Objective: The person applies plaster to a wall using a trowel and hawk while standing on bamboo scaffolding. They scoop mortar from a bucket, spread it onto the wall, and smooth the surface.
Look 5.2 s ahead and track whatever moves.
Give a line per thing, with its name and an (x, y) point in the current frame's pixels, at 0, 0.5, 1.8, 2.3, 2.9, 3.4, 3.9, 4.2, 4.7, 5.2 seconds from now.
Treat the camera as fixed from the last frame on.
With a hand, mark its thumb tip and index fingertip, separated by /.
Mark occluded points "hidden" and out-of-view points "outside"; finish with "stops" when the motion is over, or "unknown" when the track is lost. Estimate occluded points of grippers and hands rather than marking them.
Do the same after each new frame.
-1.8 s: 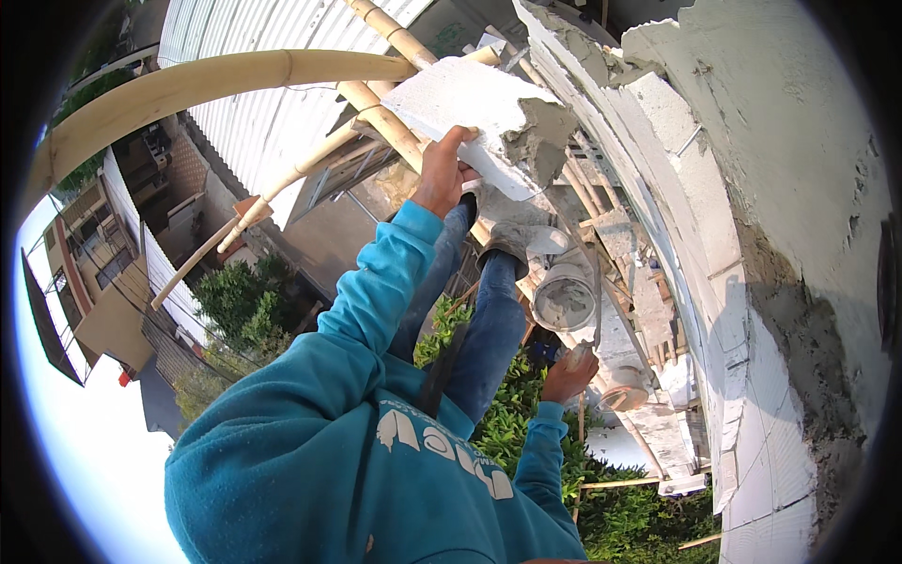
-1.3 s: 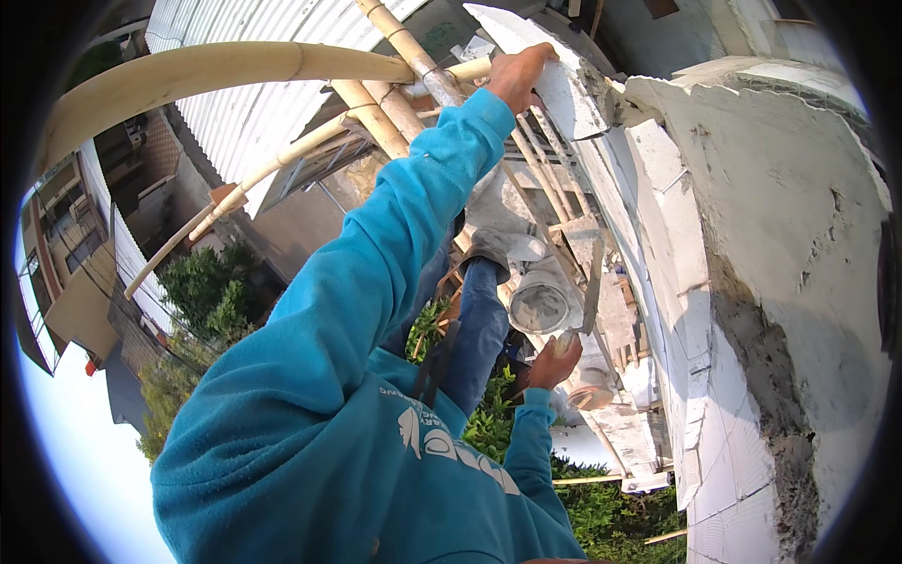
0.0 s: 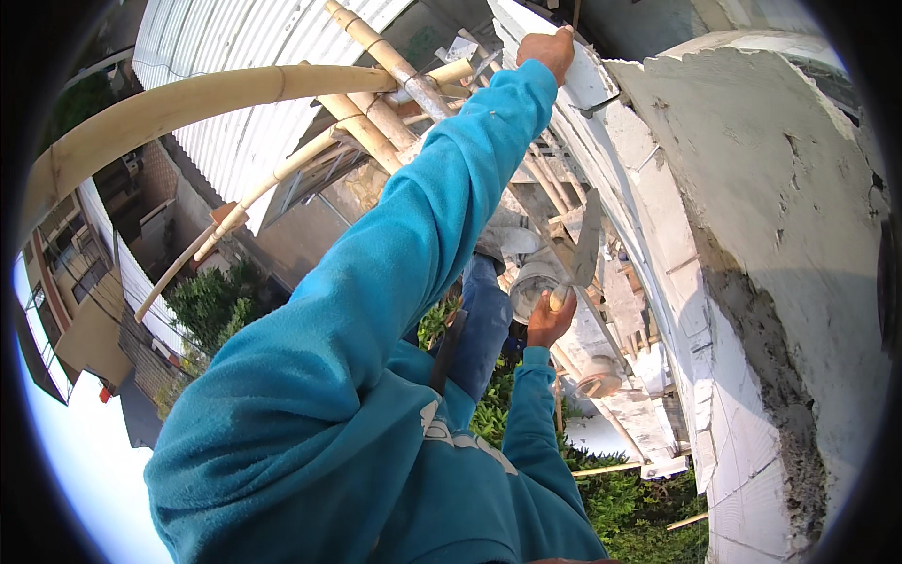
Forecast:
white cut wall block: (575, 63) (574, 61) (592, 77) (589, 79) (586, 76) (584, 73) (572, 63) (555, 48) stops
wooden-handled trowel: (582, 257) (600, 225) (555, 111) (538, 124) (541, 112) (568, 133) (619, 211) (621, 154) (634, 206) (624, 151)
left hand: (567, 32)/(552, 49) (585, 41)/(567, 51) (577, 28)/(591, 43) (572, 33)/(574, 44) (578, 33)/(567, 44) (582, 39)/(574, 52) (581, 45)/(572, 62) (578, 57)/(568, 72) (589, 65)/(553, 70) (583, 67)/(569, 76)
right hand: (545, 292)/(568, 287) (563, 273)/(591, 267) (524, 129)/(507, 120) (508, 151)/(497, 149) (519, 139)/(512, 139) (532, 153)/(528, 150) (597, 284)/(616, 263) (612, 228)/(633, 206) (620, 273)/(637, 256) (624, 218)/(641, 205)

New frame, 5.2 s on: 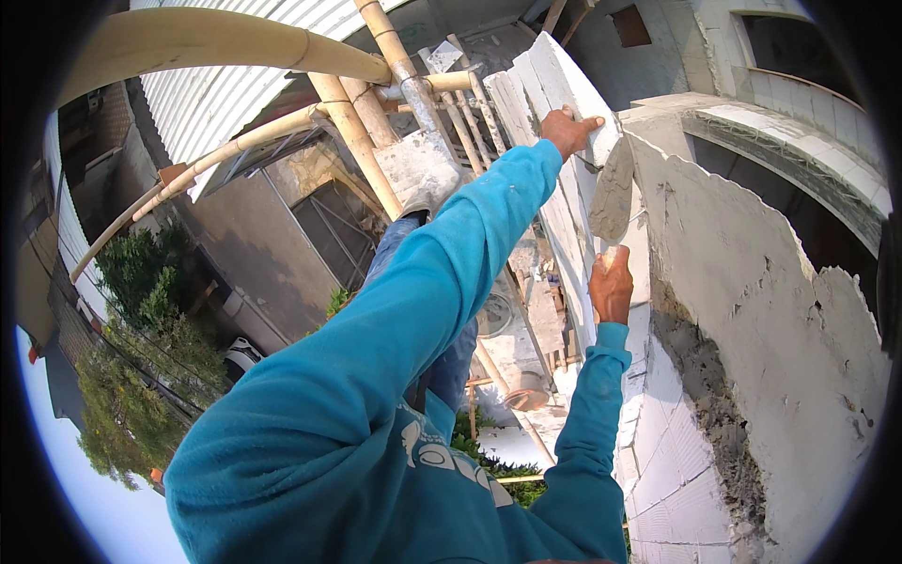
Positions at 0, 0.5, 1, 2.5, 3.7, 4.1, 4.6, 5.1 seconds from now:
wooden-handled trowel: (612, 204) (627, 241) (674, 143) (589, 246) (630, 111) (661, 145) (613, 125) (630, 160)
left hand: (594, 121)/(576, 123) (595, 123)/(567, 117) (590, 134)/(569, 120) (200, 45)/(191, 59) (193, 70)/(187, 84) (192, 71)/(192, 83) (191, 71)/(190, 81) (192, 77)/(193, 87)
right hand: (599, 261)/(615, 253) (607, 308)/(618, 287) (658, 180)/(643, 162) (550, 319)/(578, 302) (663, 157)/(663, 151) (693, 182)/(691, 177) (644, 159)/(643, 157) (667, 204)/(663, 197)

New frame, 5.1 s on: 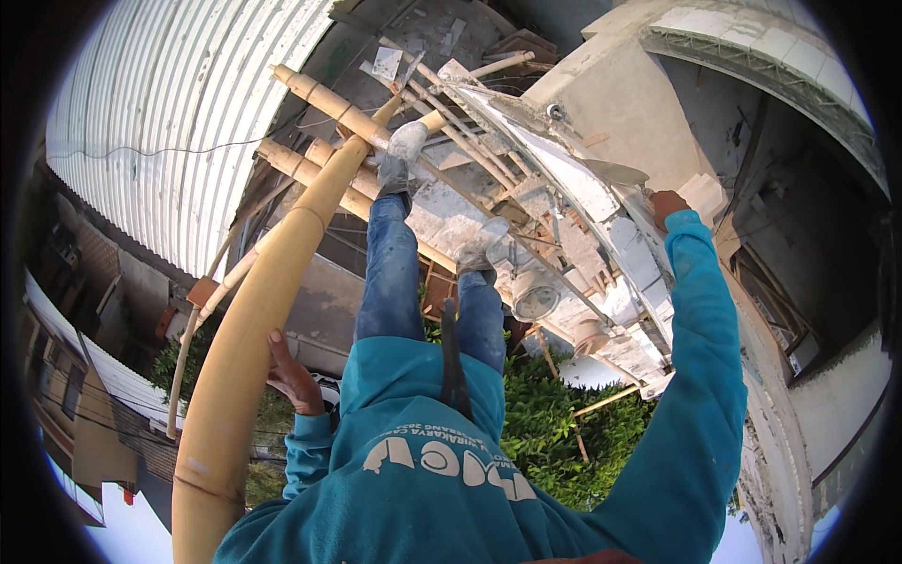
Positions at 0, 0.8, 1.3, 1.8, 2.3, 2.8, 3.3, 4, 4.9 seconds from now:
wooden-handled trowel: (617, 175) (629, 176) (562, 132) (608, 167) (634, 160) (656, 141) (525, 201) (519, 181) (562, 285)
left hand: (271, 333)/(264, 324) (269, 332)/(263, 323) (267, 334)/(257, 323) (267, 333)/(257, 322) (267, 331)/(258, 319) (267, 327)/(253, 313) (441, 261)/(417, 239) (577, 151)/(529, 144) (564, 157)/(549, 153)
right hand: (657, 210)/(653, 199) (674, 210)/(670, 202) (602, 158)/(597, 150) (648, 202)/(641, 190) (676, 191)/(662, 176) (690, 169)/(685, 153) (540, 267)/(553, 242) (538, 236)/(553, 219) (540, 327)/(555, 316)

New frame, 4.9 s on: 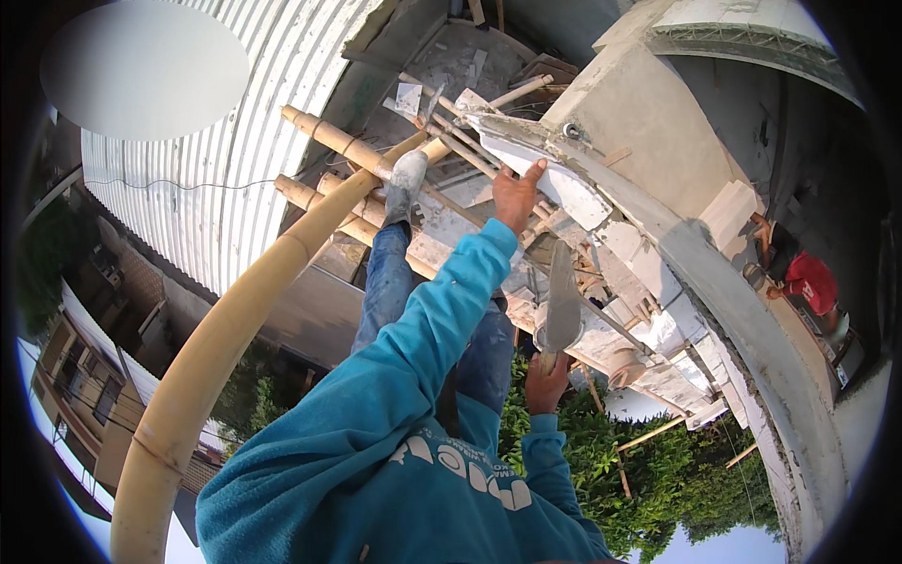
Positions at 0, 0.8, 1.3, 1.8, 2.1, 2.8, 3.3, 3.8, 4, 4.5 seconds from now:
white cut wall block: (560, 180) (559, 178) (563, 185) (555, 163) (551, 163) (547, 177) (557, 183) (544, 173) (541, 171) (549, 170)
wooden-handled trowel: (561, 307) (586, 260) (606, 245) (609, 221) (607, 217) (598, 248) (600, 274) (569, 202) (563, 221) (566, 318)
left hand: (543, 162)/(531, 162) (543, 162)/(532, 162) (547, 156)/(531, 162) (552, 143)/(532, 152) (550, 139)/(530, 152) (537, 142)/(525, 149) (533, 140)/(519, 149) (527, 137)/(519, 139) (522, 137)/(514, 139) (515, 127)/(506, 128)
right hand: (537, 355)/(554, 342) (560, 307)/(579, 300) (575, 293)/(592, 285) (589, 272)/(603, 270) (591, 272)/(603, 268) (574, 297)/(587, 292) (594, 323)/(579, 323) (556, 253)/(573, 246) (556, 267)/(571, 259) (544, 357)/(561, 350)

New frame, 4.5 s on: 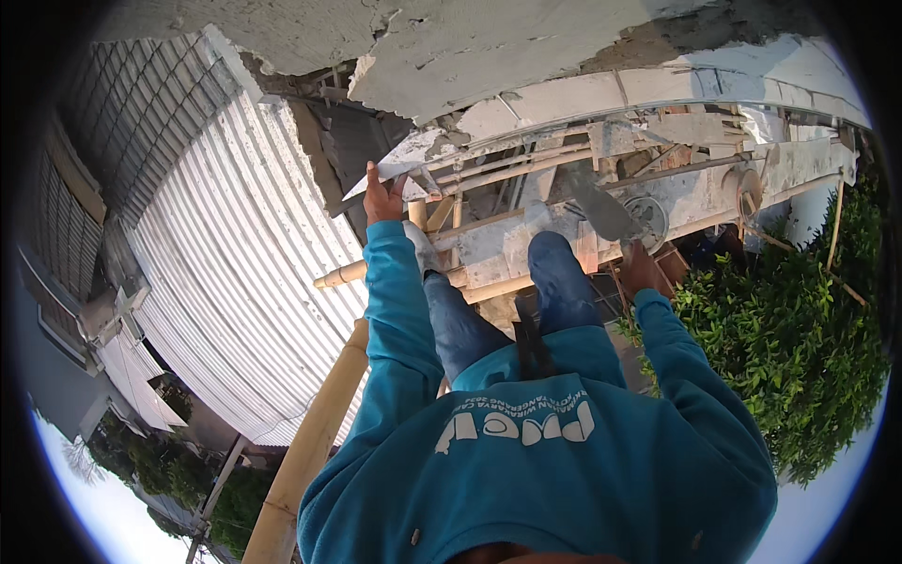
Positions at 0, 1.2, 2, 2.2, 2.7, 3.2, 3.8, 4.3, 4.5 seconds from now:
wooden-handled trowel: (606, 214) (633, 248) (519, 155) (515, 150) (480, 163) (452, 183) (471, 167) (494, 170) (454, 186)
left hand: (370, 163)/(382, 165) (365, 267)/(336, 277) (385, 299)/(359, 301) (376, 334)/(358, 334) (375, 336)/(364, 335) (351, 339)/(336, 341) (350, 335)/(335, 335) (352, 344)/(342, 345) (350, 348)/(341, 349)
right hand: (624, 265)/(633, 244) (626, 272)/(619, 276) (552, 204)/(557, 187) (549, 206)/(560, 190) (489, 219)/(506, 203) (477, 211)/(470, 224) (494, 204)/(506, 193) (509, 204)/(502, 218) (475, 219)/(471, 232)

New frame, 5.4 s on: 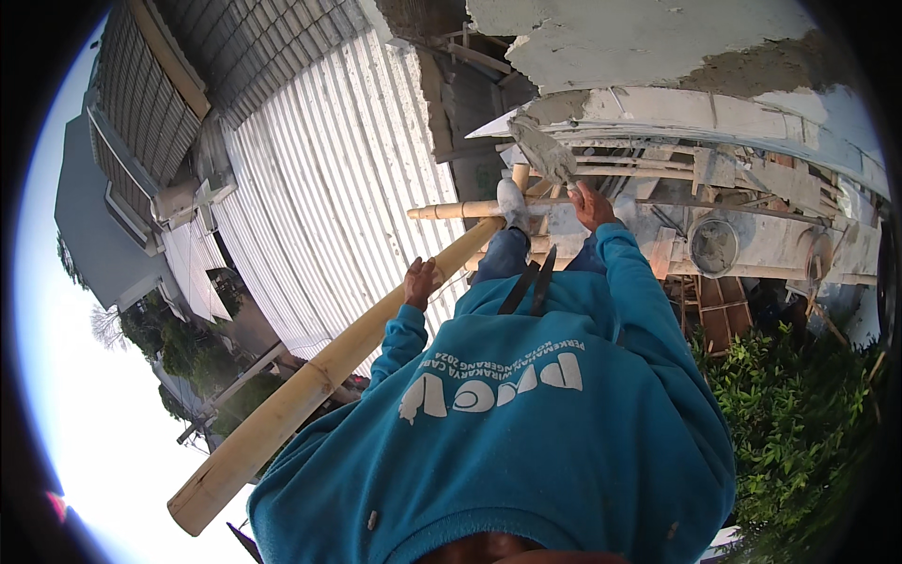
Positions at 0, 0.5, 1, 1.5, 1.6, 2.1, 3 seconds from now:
wooden-handled trowel: (547, 155) (534, 145) (546, 126) (598, 141) (605, 140) (683, 159) (691, 284)
left hand: (431, 259)/(419, 260) (434, 250)/(421, 250) (438, 270)/(429, 271) (446, 256)/(438, 254) (446, 246)/(436, 243) (442, 55)/(373, 34) outside
right hand: (568, 193)/(576, 182) (543, 181)/(554, 183) (545, 157)/(561, 160) (603, 171)/(615, 175) (611, 170)/(622, 175) (679, 198)/(680, 202) (682, 299)/(676, 308)

